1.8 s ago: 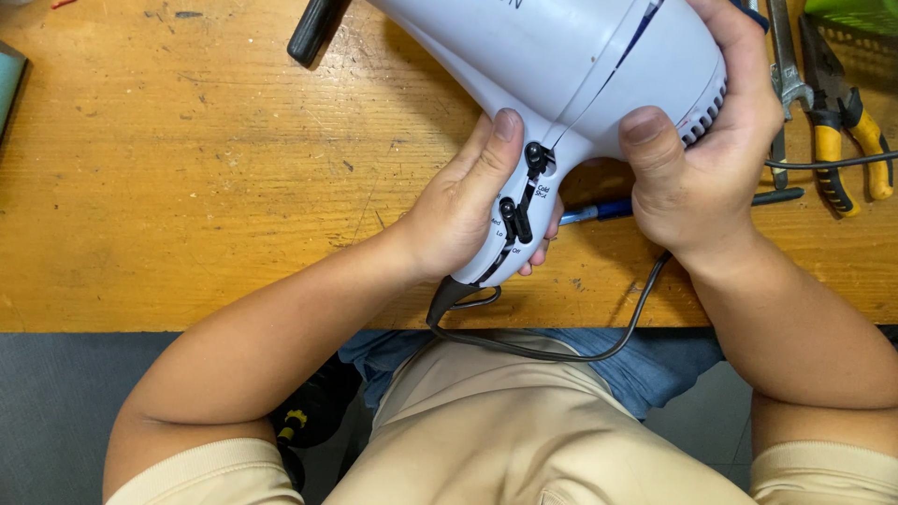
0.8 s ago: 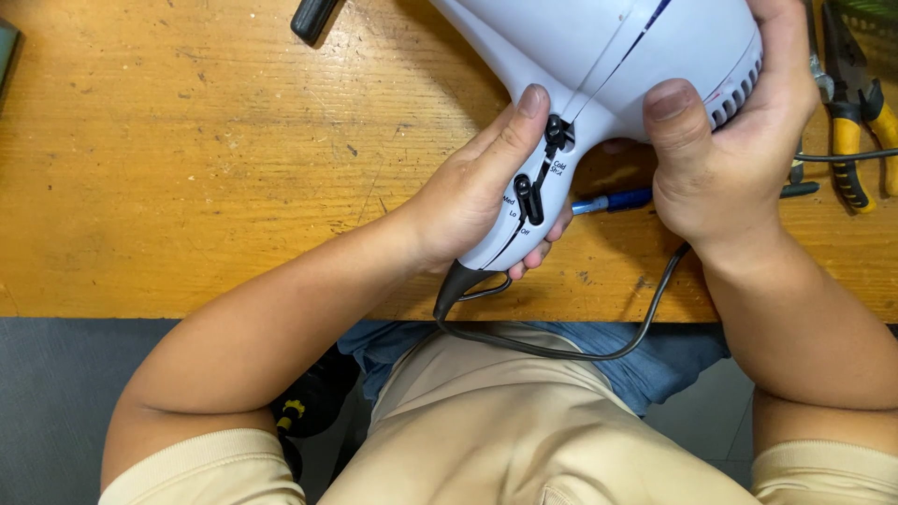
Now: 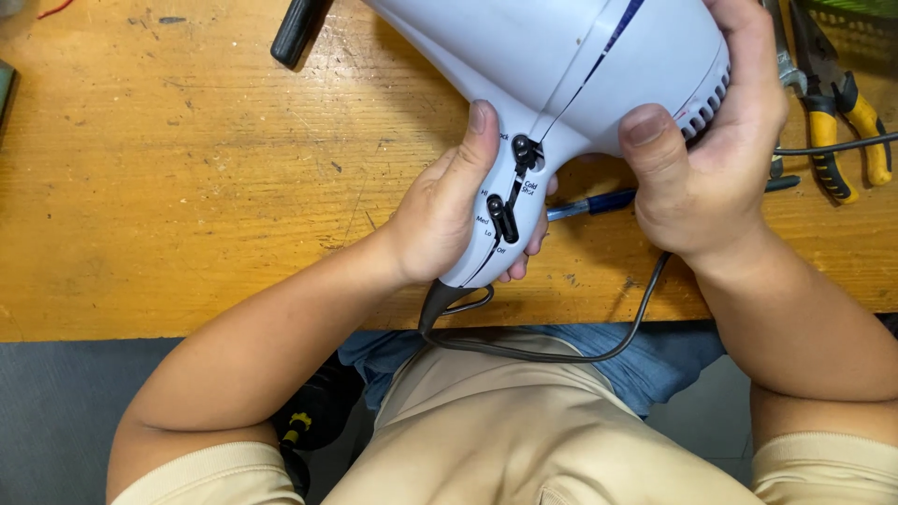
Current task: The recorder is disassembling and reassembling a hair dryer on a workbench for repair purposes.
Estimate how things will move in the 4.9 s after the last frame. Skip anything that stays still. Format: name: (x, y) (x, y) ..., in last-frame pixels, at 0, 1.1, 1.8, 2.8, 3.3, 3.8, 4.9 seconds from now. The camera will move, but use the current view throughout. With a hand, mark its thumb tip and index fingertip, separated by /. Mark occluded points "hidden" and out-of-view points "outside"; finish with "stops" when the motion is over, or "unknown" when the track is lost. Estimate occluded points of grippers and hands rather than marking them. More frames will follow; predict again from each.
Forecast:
lavender hair dryer: (554, 59) (561, 65) (483, 103) (503, 130) (472, 133) (474, 150) (590, 9)
left hand: (476, 108)/(552, 196) (507, 139)/(571, 191) (293, 20)/outside (332, 54)/(391, 22) (380, 102)/(467, 78) (387, 117)/(499, 83) (523, 181)/(546, 119)
right hand: (645, 121)/outside (648, 147)/outside (579, 203)/(644, 45) (560, 215)/(621, 69) (512, 231)/(560, 71) (515, 251)/(567, 79) (641, 105)/outside

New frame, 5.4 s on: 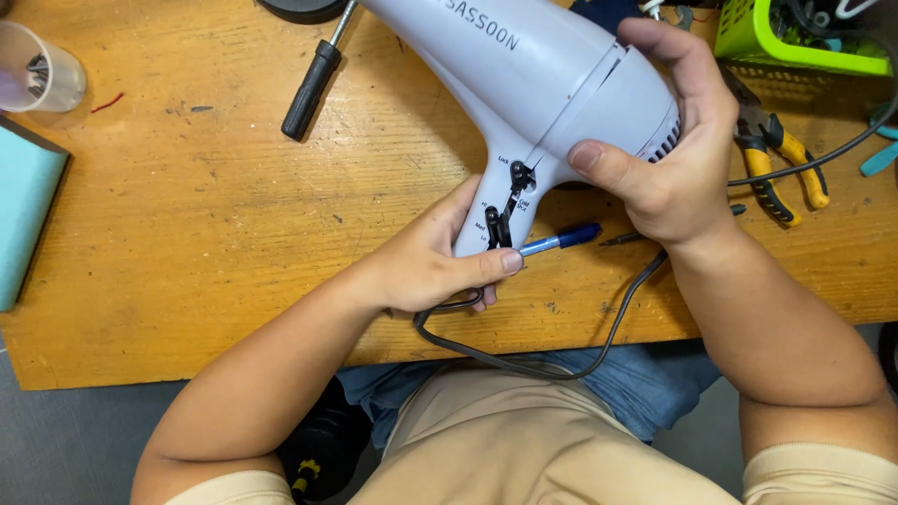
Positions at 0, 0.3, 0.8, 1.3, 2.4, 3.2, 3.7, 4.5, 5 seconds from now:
lavender hair dryer: (536, 77) (533, 82) (518, 120) (491, 180) (489, 187) (463, 114) (464, 111) (465, 103) (480, 114)
left hand: (515, 260)/(518, 203) (525, 272)/(513, 229) (466, 304)/(481, 247) (334, 133)/(349, 110) (333, 131)/(349, 127) (267, 106)/(297, 99) (269, 107)/(302, 101) (266, 104)/(302, 95) (282, 116)/(310, 108)
right hand: (585, 155)/(632, 30) (604, 165)/(657, 54) (594, 180)/(602, 62) (571, 244)/(598, 117) (565, 226)/(570, 111) (573, 157)/(496, 239) (581, 160)/(500, 239) (582, 158)/(503, 238) (594, 164)/(519, 252)

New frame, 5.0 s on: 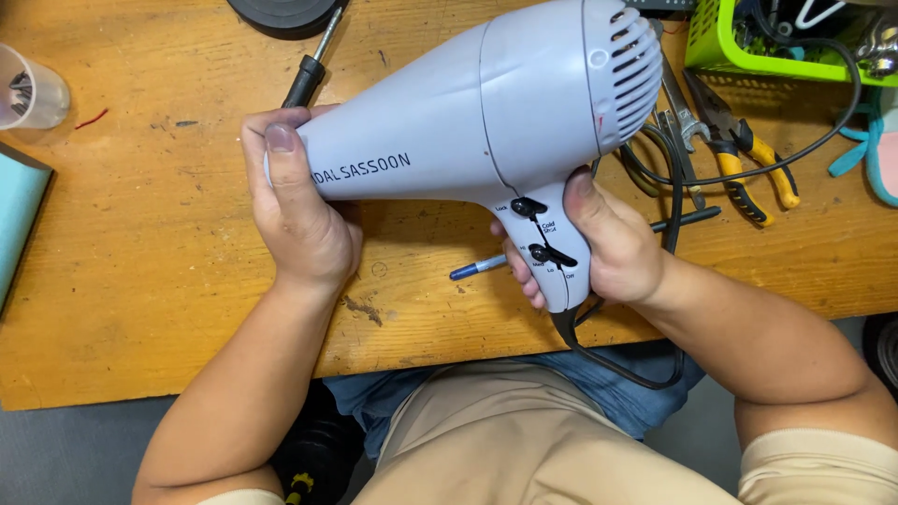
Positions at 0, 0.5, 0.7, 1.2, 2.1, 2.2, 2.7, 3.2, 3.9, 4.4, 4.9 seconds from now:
lavender hair dryer: (463, 123) (483, 116) (497, 143) (514, 132) (363, 119) (346, 124) (431, 132) (491, 122) (489, 126) (487, 129) (501, 109)
left hand: (269, 129)/(297, 120) (304, 133)/(319, 134) (321, 139)/(330, 139) (318, 143)/(371, 100) (372, 169)/(431, 172) (369, 174)/(420, 182) (372, 207)/(490, 206) (400, 191)/(330, 79) (429, 194)/(323, 83) (427, 196)/(321, 91) (385, 174)/(370, 99)
right hand: (574, 169)/(506, 256) (585, 170)/(503, 229) (539, 219)/(510, 249) (537, 222)/(518, 246) (495, 298)/(495, 235) (496, 281)/(502, 229) (578, 210)/(647, 82) (613, 155)/(671, 60) (597, 182)/(668, 63) (588, 178)/(660, 68) (635, 183)/(694, 52)

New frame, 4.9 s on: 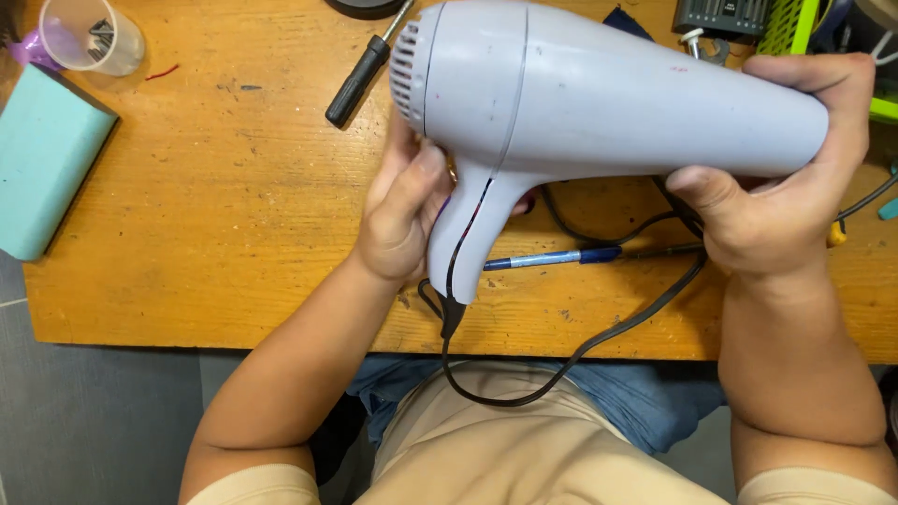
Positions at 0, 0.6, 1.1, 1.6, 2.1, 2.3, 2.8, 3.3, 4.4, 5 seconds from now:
lavender hair dryer: (561, 105) (532, 151) (564, 126) (514, 167) (562, 147) (624, 77) (570, 124) (584, 91) (566, 119) (561, 82)
left hand: (438, 156)/(432, 83) (508, 244)/(516, 242) (327, 121)/(428, 56) (390, 124)/(424, 105) (429, 150)/(433, 78) (468, 184)/(560, 207) (521, 237)/(523, 251) (469, 224)/(551, 225) (471, 225)/(532, 228) (490, 171)/(544, 188)
right hand: (688, 192)/(763, 70) (650, 217)/(716, 98) (707, 188)/(760, 80) (615, 214)/(673, 111) (699, 183)/(748, 79) (778, 127)/(818, 47) (703, 188)/(776, 78) (733, 153)/(766, 64) (704, 183)/(772, 72) (692, 113)/(735, 54)

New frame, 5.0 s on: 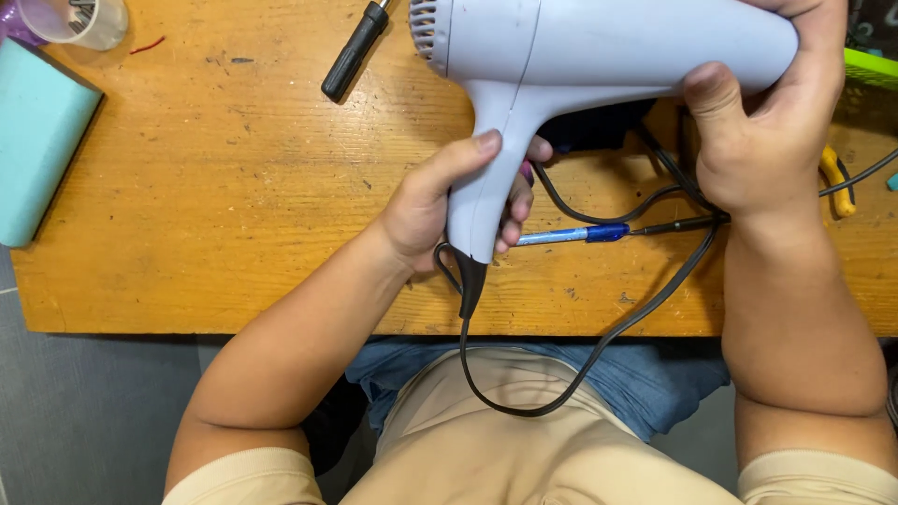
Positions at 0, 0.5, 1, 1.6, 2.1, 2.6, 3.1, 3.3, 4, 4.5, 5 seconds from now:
lavender hair dryer: (568, 42) (569, 45) (473, 46) (373, 63) (342, 182) (309, 134) (287, 176) (313, 202) (314, 223) (328, 225) (332, 165)
left hand: (494, 138)/(549, 158) (519, 153)/(525, 177) (453, 118)/(506, 144) (491, 201)/(490, 157) (514, 199)/(533, 166) (515, 197)/(515, 142) (526, 207)/(508, 149) (532, 223)/(522, 160) (541, 241)/(529, 184) (543, 236)/(532, 165) (458, 199)/(478, 116)
right hand: (706, 71)/(750, 8) (715, 75)/outside (692, 112)/(803, 5) (547, 286)/(509, 255) (601, 222)/(594, 166) (580, 233)/(572, 176) (557, 239)/(568, 178) (543, 232)/(553, 160) (539, 237)/(544, 191) (549, 234)/(555, 182) (545, 227)/(577, 167)

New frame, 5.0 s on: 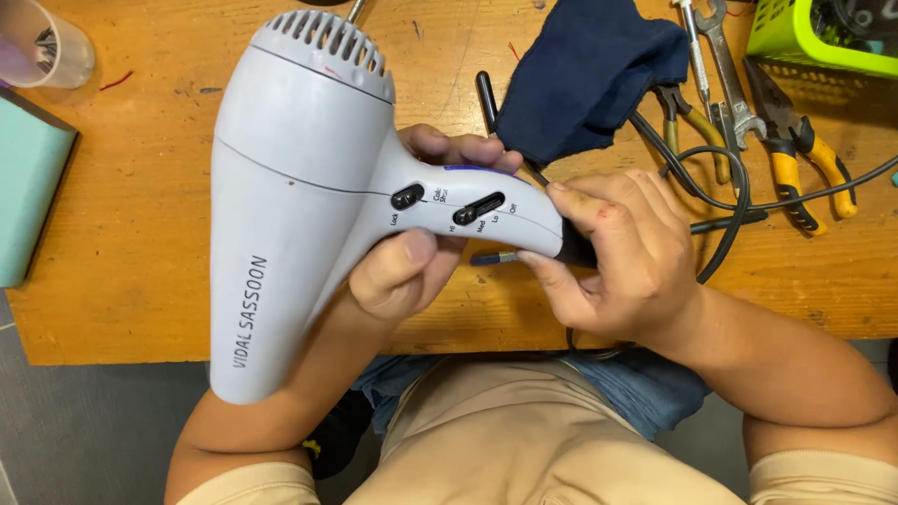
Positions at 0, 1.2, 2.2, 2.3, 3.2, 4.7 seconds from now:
lavender hair dryer: (295, 210) (484, 193) (478, 125) (479, 125) (484, 127) (492, 121)
left hand: (426, 240)/(443, 151) (541, 282)/(540, 306) (502, 219)/(533, 221) (502, 219)/(535, 221) (501, 221)/(520, 248) (516, 231)/(538, 217)
right hand: (525, 255)/(555, 191) (532, 267)/(569, 131) (575, 203)/(608, 77) (575, 203)/(607, 78) (577, 214)/(616, 84) (593, 212)/(635, 76)

